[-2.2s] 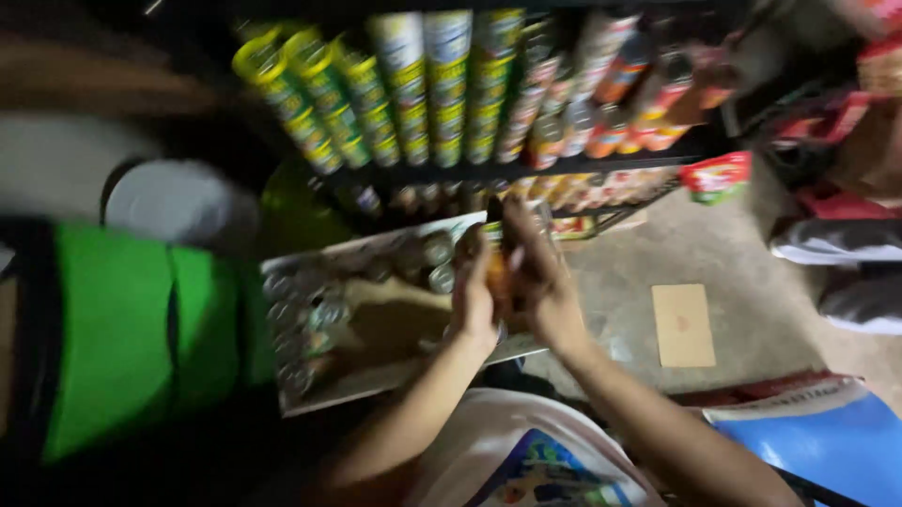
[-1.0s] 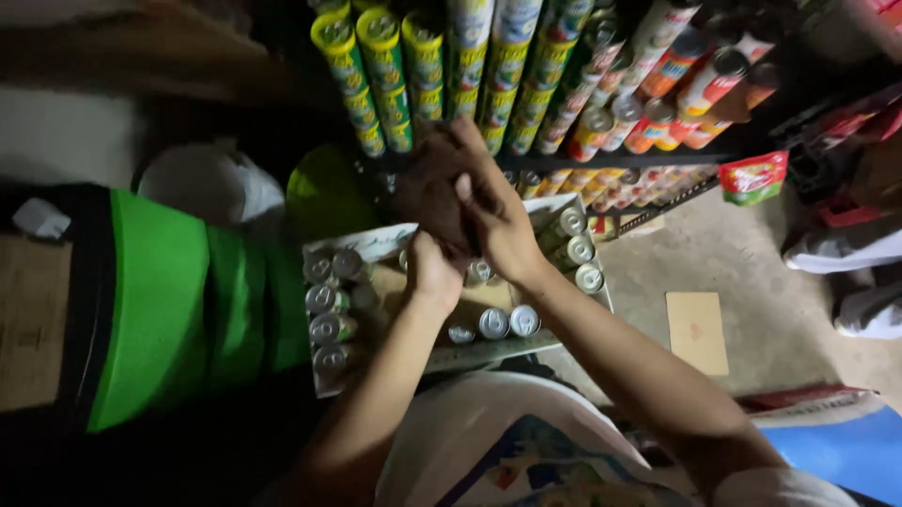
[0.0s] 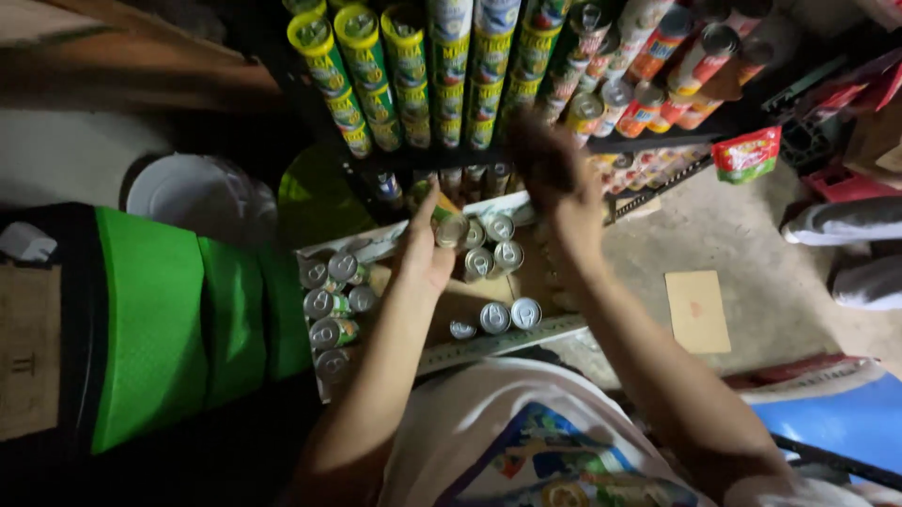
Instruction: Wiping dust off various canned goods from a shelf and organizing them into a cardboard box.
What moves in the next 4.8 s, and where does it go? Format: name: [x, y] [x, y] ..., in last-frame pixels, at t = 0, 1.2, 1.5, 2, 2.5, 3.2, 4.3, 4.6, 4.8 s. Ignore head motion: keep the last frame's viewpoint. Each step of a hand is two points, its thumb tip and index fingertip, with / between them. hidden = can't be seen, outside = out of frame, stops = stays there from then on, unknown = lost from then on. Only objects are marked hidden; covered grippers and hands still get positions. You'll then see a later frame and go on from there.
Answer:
brown cloth: [538, 152] [500, 216] [492, 231] [509, 223] [521, 228] [488, 217] [540, 215] [553, 251] [555, 254]
green and orange can: [441, 220] [437, 183] [446, 188] [439, 195] [445, 196] hidden [387, 245] [391, 262] [398, 257]
left hand: [438, 177]/[449, 194] [436, 143]/[448, 159] [434, 159]/[459, 183] [436, 187]/[450, 190] [463, 213]/[452, 161] [468, 243]/[466, 197] [429, 243]/[384, 219] [415, 267]/[378, 250] [421, 268]/[389, 252]
right hand: [527, 174]/[538, 131] [479, 220]/[484, 184] [473, 247]/[487, 217] [479, 236]/[494, 220] [521, 234]/[534, 204] [480, 235]/[490, 219] [529, 177]/[530, 168] [543, 216]/[549, 215] [548, 220]/[554, 214]

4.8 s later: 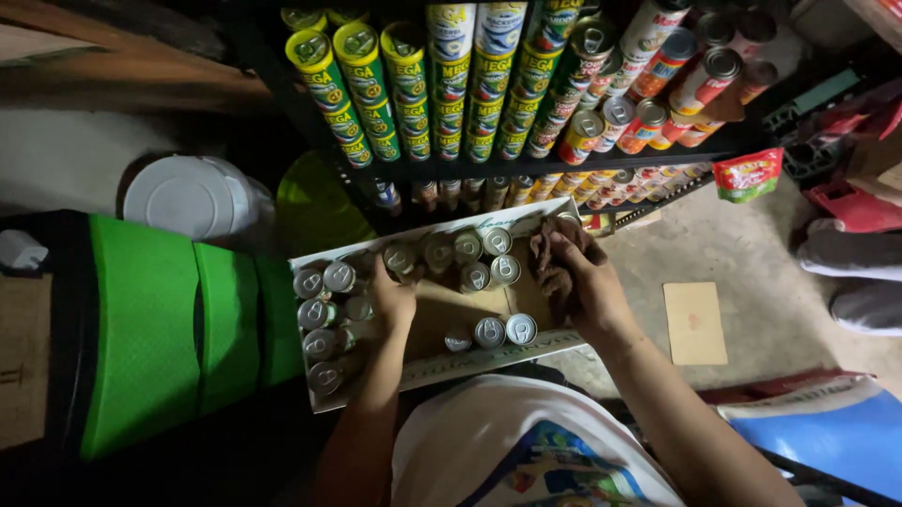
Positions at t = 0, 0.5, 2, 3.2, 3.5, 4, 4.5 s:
brown cloth: [555, 265] [586, 262] [822, 140] [358, 296] [376, 265] [393, 276] [415, 278]
green and orange can: [400, 261] [378, 270] stops
green and orange can: hidden hidden outside [345, 234] [366, 228] [396, 219] [395, 214]
left hand: [423, 272]/[391, 255] [431, 296]/[404, 282] outside [350, 263]/[358, 231] [368, 258]/[393, 240] [384, 254]/[409, 239] [385, 225]/[419, 215]
right hand: [549, 232]/[556, 225] [588, 228]/[592, 222] [847, 113]/[836, 105] [370, 327]/[332, 290] [381, 295]/[360, 262] [402, 305]/[389, 272] [410, 307]/[392, 272]

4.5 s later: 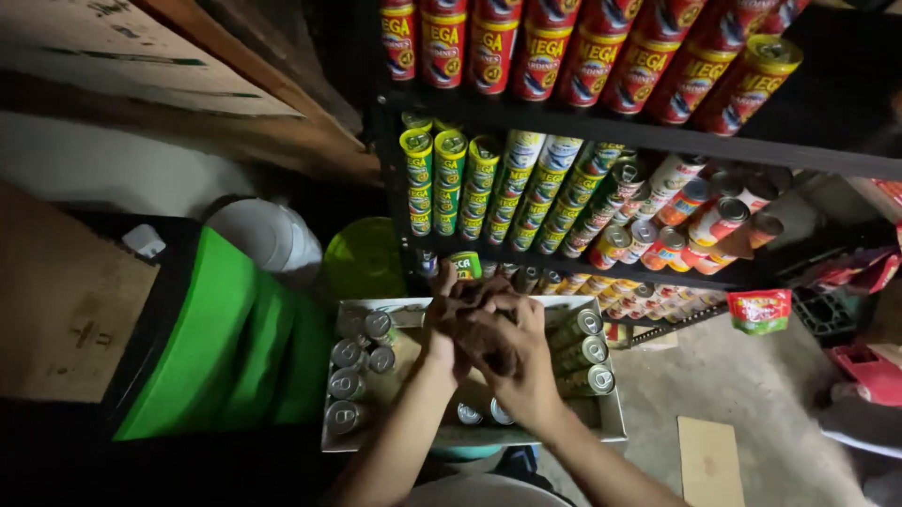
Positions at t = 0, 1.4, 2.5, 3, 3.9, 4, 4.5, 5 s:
brown cloth: [483, 327] [529, 305] [520, 301] [519, 305] [542, 347] [534, 354] [537, 377] [550, 370]
green and orange can: [465, 276] [466, 275] [475, 299] [470, 309] [422, 373] [421, 383] [428, 363] [432, 361]
left hand: [454, 283]/[483, 282] [478, 274]/[482, 262] [476, 317]/[496, 270] [469, 320]/[492, 285] [441, 385]/[418, 353] [430, 393]/[409, 369] [428, 366]/[417, 373] [426, 373]/[414, 370]
right hand: [472, 351]/[467, 317] [505, 319]/[517, 302] [504, 333]/[517, 310] [501, 319]/[520, 319] [535, 320]/[538, 322] [529, 332]/[531, 337] [524, 344]/[530, 359] [541, 338]/[542, 348]

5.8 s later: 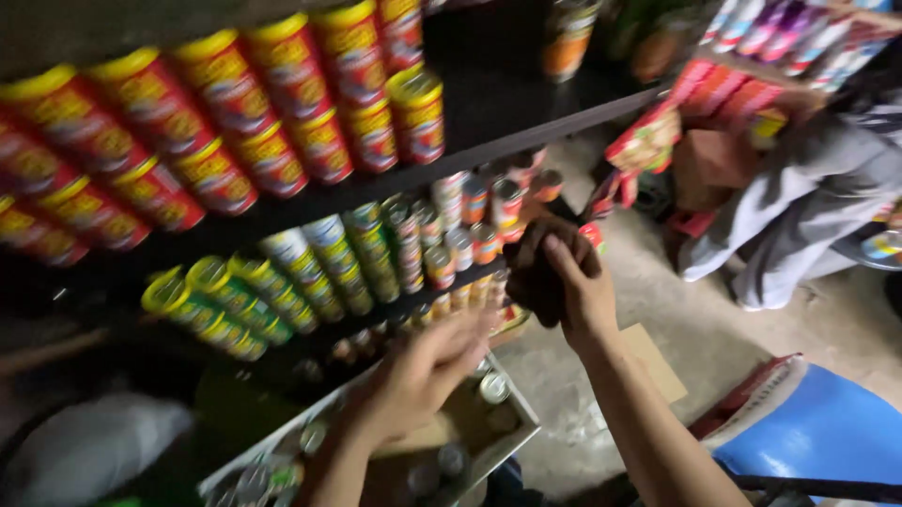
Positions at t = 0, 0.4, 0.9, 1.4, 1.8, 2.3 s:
brown cloth: [543, 268] [595, 224] [572, 245] [335, 406] [300, 458] [302, 446]
green and orange can: [569, 37] [569, 37] [545, 208] hidden hidden hidden
left hand: [478, 347]/[495, 325] [567, 89]/[555, 10] [524, 208]/[524, 173] [325, 388]/[346, 370] [318, 440]/[344, 421] [298, 398]/[329, 385]
right hand: [554, 243]/[536, 241] [638, 206]/[618, 191] [590, 232]/[580, 217] [355, 428]/[318, 388] [337, 475]/[273, 442] [330, 470]/[275, 440]

